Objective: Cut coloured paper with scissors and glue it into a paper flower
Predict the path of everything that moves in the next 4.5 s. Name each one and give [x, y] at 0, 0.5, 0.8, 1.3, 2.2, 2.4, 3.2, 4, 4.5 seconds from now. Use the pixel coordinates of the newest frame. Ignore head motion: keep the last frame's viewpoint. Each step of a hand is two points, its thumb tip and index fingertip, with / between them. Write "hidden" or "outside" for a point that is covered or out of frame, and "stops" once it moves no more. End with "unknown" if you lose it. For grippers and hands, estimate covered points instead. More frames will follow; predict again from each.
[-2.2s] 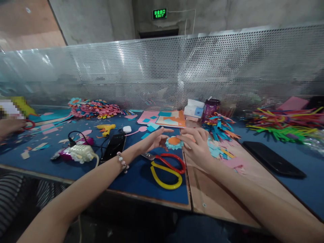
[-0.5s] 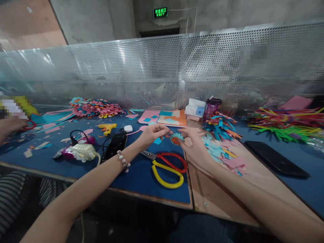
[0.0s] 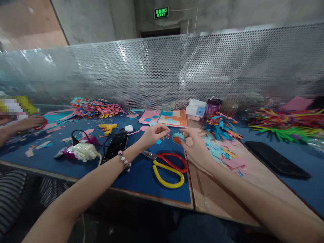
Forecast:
light blue paper flower with orange centre: [179, 138] [178, 139] [178, 139] [178, 138] [174, 138] [173, 141] [174, 144] [173, 144] [175, 146]
left hand: [169, 132]/[169, 132] [170, 138]/[170, 138] [171, 135]/[170, 137] [170, 135]/[168, 135] [160, 128]/[160, 128] [159, 125]/[160, 126] [165, 130]/[164, 132] [167, 134]/[165, 137] [166, 132]/[165, 133]
right hand: [180, 139]/[180, 130] [180, 140]/[179, 131] [180, 140]/[178, 131] [178, 138]/[178, 130] [175, 137]/[175, 129] [174, 136]/[175, 132] [174, 138]/[174, 134] [174, 138]/[173, 134] [177, 133]/[175, 134]

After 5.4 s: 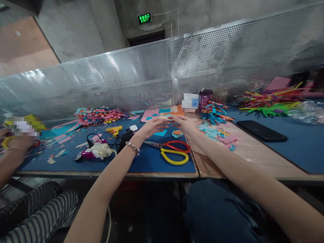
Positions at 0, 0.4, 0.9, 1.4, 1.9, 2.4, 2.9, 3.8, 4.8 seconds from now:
left hand: [164, 121]/[167, 121] [163, 117]/[169, 121] [164, 118]/[172, 122] [165, 121]/[172, 122] [168, 124]/[173, 122] [168, 125]/[172, 121] [172, 129]/[173, 127] [167, 119]/[168, 120] [167, 129]/[168, 129]
right hand: [173, 117]/[170, 118] [171, 120]/[168, 120] [171, 121]/[171, 122] [176, 116]/[175, 118] [171, 121]/[171, 124] [176, 117]/[176, 121] [167, 125]/[167, 125] [168, 124]/[168, 124] [178, 133]/[181, 134]

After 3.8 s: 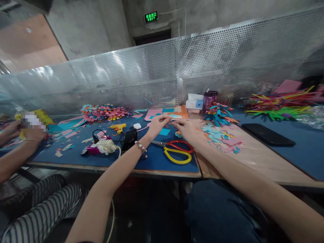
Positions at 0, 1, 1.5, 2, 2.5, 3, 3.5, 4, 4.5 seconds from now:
light blue paper flower with orange centre: [178, 134] [178, 134] [178, 126] [175, 122] [175, 130] stops
left hand: [171, 118]/[172, 119] [171, 128]/[172, 128] [175, 128]/[175, 128] [172, 124]/[170, 123] [177, 126]/[177, 125] [171, 121]/[172, 123] [170, 116]/[178, 122] [174, 128]/[172, 126] [176, 133]/[175, 128]
right hand: [173, 123]/[172, 124] [181, 133]/[184, 134] [179, 126]/[181, 123] [179, 121]/[179, 119] [175, 123]/[175, 119] [177, 118]/[174, 118] [175, 120]/[171, 121] [212, 103]/[210, 104] [182, 132]/[175, 123]

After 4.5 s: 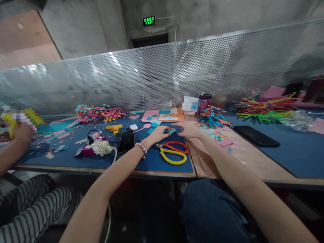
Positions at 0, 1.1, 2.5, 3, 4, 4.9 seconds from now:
light blue paper flower with orange centre: [171, 131] [170, 122] stops
left hand: [172, 134]/[171, 130] [171, 126]/[170, 124] stops
right hand: [178, 133]/[171, 124] [175, 121]/[174, 122] [172, 126]/[172, 128] [173, 126]/[175, 130] [174, 125]/[171, 122] [172, 124]/[171, 124]

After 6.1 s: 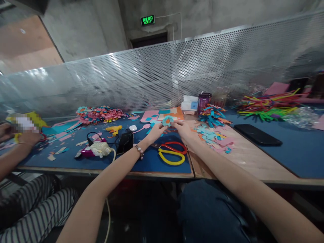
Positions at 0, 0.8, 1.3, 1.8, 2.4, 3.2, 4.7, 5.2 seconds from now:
right hand: [170, 123]/[170, 123] [174, 127]/[168, 123] [174, 127]/[168, 124] [174, 127]/[168, 123] [174, 127]/[169, 124] [173, 128]/[169, 123] stops

